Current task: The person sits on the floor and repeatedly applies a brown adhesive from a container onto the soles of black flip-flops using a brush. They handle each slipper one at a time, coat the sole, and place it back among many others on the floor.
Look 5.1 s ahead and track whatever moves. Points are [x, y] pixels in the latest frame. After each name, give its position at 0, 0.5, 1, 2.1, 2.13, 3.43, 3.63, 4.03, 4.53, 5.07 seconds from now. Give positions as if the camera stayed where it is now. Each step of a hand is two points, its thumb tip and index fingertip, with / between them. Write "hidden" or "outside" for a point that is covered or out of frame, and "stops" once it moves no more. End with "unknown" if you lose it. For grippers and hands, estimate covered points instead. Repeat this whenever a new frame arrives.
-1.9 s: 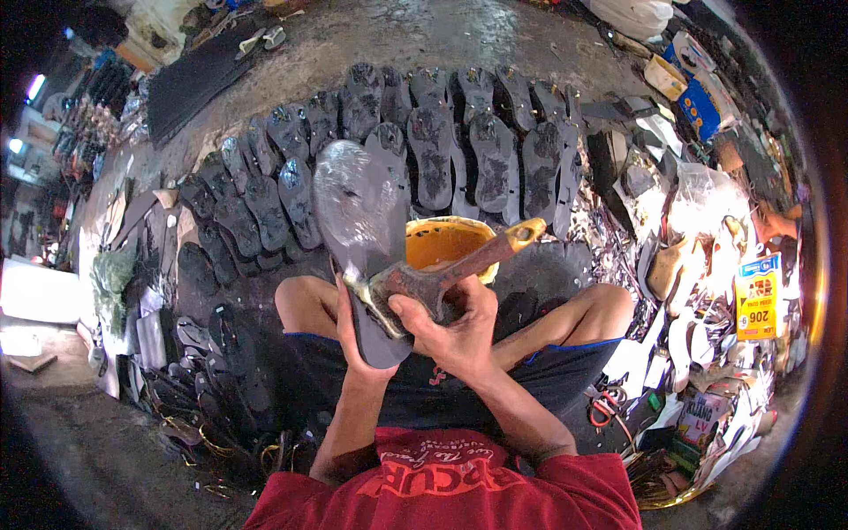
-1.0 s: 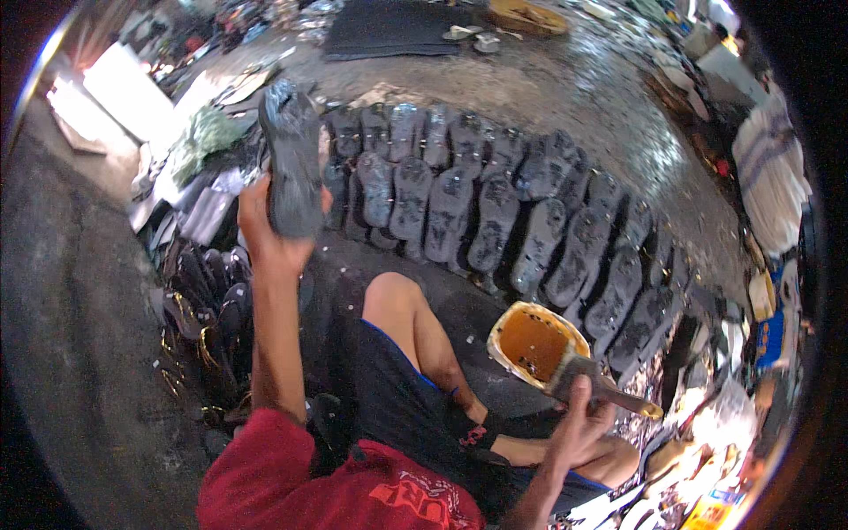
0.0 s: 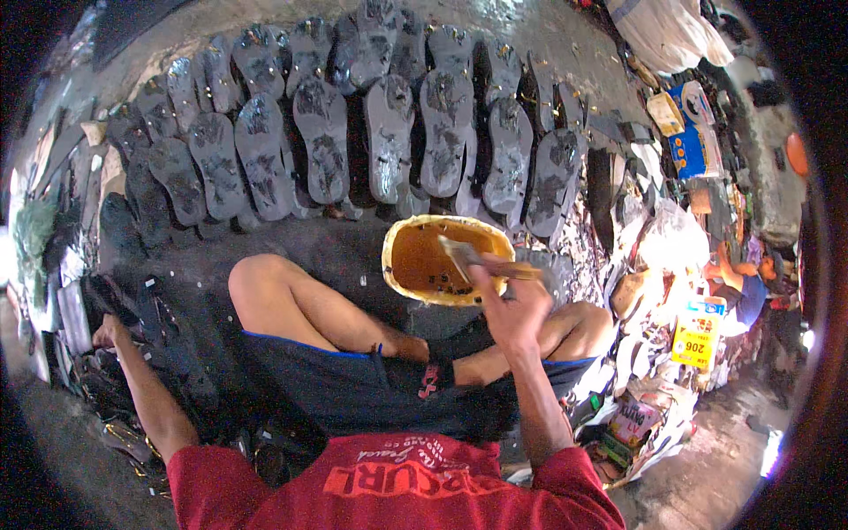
wooden-handled glue brush: [488, 265] [541, 286] [578, 276] [547, 303] [560, 286] [553, 257] [533, 243] [555, 264] [513, 253] [522, 304]
black flip-flop: hidden [115, 273] [136, 291] [441, 357] [455, 363] [73, 244] [107, 223] [120, 224] stops
black flip-flop: hidden [171, 335] [171, 335] [171, 335] [171, 335] [171, 335] [169, 326] [165, 309] [166, 307] [312, 331]
left hand: [112, 312]/[101, 319] [135, 285]/[111, 301] [175, 346]/[148, 327] [376, 367]/[395, 320] [387, 373]/[404, 325] [80, 253]/[86, 231] [115, 244]/[123, 222] [188, 320]/[144, 316] [188, 333]/[141, 319] [315, 364]/[305, 338]
right hand: [490, 263]/[498, 253] [546, 273]/[553, 266] [558, 297]/[577, 258] [519, 295]/[525, 274] [538, 285]/[538, 269] [535, 254]/[542, 246] [526, 245]/[528, 237] [542, 268]/[554, 255] [511, 259]/[517, 251] [542, 288]/[540, 280]

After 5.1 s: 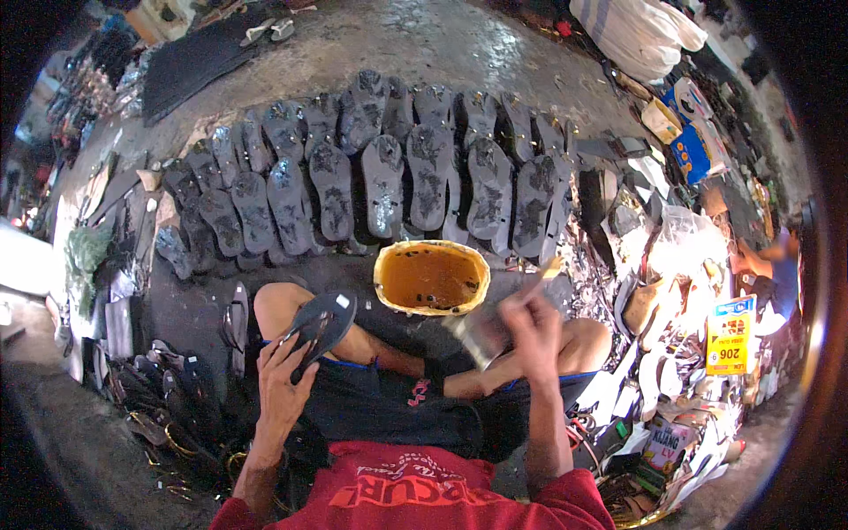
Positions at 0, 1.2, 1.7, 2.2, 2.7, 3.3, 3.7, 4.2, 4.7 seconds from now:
wooden-handled glue brush: [504, 315] [458, 295] [491, 254] [532, 274] [549, 270] [534, 261] [533, 300] [465, 239] [493, 252]
black flip-flop: [313, 331] [356, 262] [340, 253] [245, 116] [301, 123] stops
black flip-flop: [237, 326] [237, 326] [237, 326] [237, 326] [237, 326] [237, 326] [296, 308] [381, 313] [378, 298]
left hand: [317, 365]/[310, 341] [326, 319]/[348, 272] [315, 299]/[355, 265] [226, 128]/[245, 119] [247, 289]/[223, 275] [243, 358]/[209, 334] [301, 351]/[292, 329] [340, 340]/[381, 315] [345, 342]/[376, 301]
right hand: [520, 297]/[520, 291] [409, 318]/[430, 294] [448, 264]/[466, 254] [511, 272]/[519, 263] [526, 266]/[538, 259] [521, 263]/[524, 261] [538, 293]/[524, 290] [452, 244]/[465, 234] [453, 254]/[470, 246]

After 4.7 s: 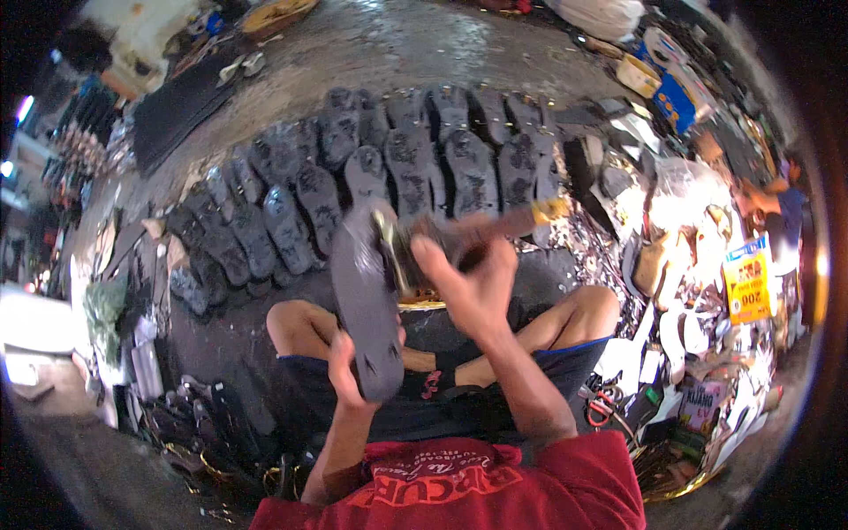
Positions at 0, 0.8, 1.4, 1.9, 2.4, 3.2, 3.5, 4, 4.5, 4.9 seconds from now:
wooden-handled glue brush: [464, 235] [489, 264] [547, 261] [489, 255] [509, 243] [443, 240] [429, 270] [428, 301] [491, 243] [570, 259]
black flip-flop: [367, 298] [355, 255] [381, 106] [388, 111] stops
black flip-flop: hidden hidden hidden hidden [214, 391] [356, 308] [359, 303] [344, 263] [336, 252] [383, 98]
left hand: [343, 343]/[370, 301] [318, 282]/[354, 259] [362, 123]/[381, 116] [253, 407]/[228, 402] [237, 424]/[204, 411] [327, 348]/[365, 328] [330, 350]/[373, 322] [314, 309]/[351, 282] [306, 290]/[341, 260] [363, 98]/[382, 92]
right hand: [424, 244]/[442, 233] [424, 272]/[437, 255] [536, 259]/[536, 259] [490, 267]/[499, 262] [502, 245]/[507, 242] [418, 245]/[432, 227] [400, 255]/[412, 239] [381, 319]/[400, 295] [428, 261]/[444, 244] [543, 256]/[546, 253]

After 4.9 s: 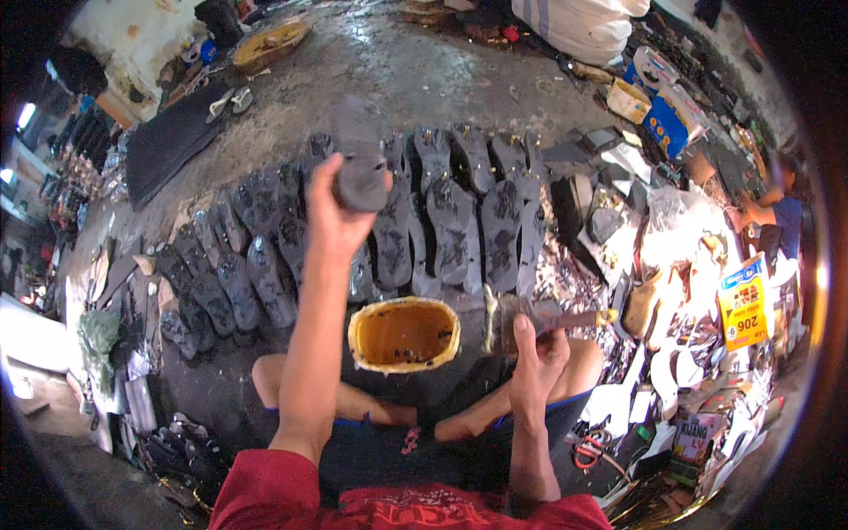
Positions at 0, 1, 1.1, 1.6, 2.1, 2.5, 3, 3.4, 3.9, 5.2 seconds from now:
wooden-handled glue brush: [550, 322] [427, 334] [476, 312] [511, 329] [468, 308] [437, 294] [417, 364] [419, 342] [489, 314] [418, 334]
black flip-flop: [358, 154] [420, 153] stops
black flip-flop: [234, 435] [234, 435] [231, 430] [225, 432] [297, 389] [345, 390] [313, 344] [312, 340] [199, 205] [253, 214]
left hand: [334, 159]/[356, 150] [253, 456]/[228, 451] [254, 452]/[228, 449] [251, 448]/[220, 439] [307, 418]/[310, 391] [311, 416]/[348, 385] [316, 396]/[314, 351] [290, 371]/[318, 341] [191, 225]/[210, 208] [218, 471]/[212, 462]
right hand: [522, 321]/[525, 316] [433, 330]/[440, 321] [461, 316]/[470, 309] [503, 331]/[506, 330] [473, 306]/[462, 298] [382, 317]/[396, 302] [370, 374]/[385, 354] [368, 358]/[386, 335] [460, 321]/[467, 311] [425, 326]/[433, 317]

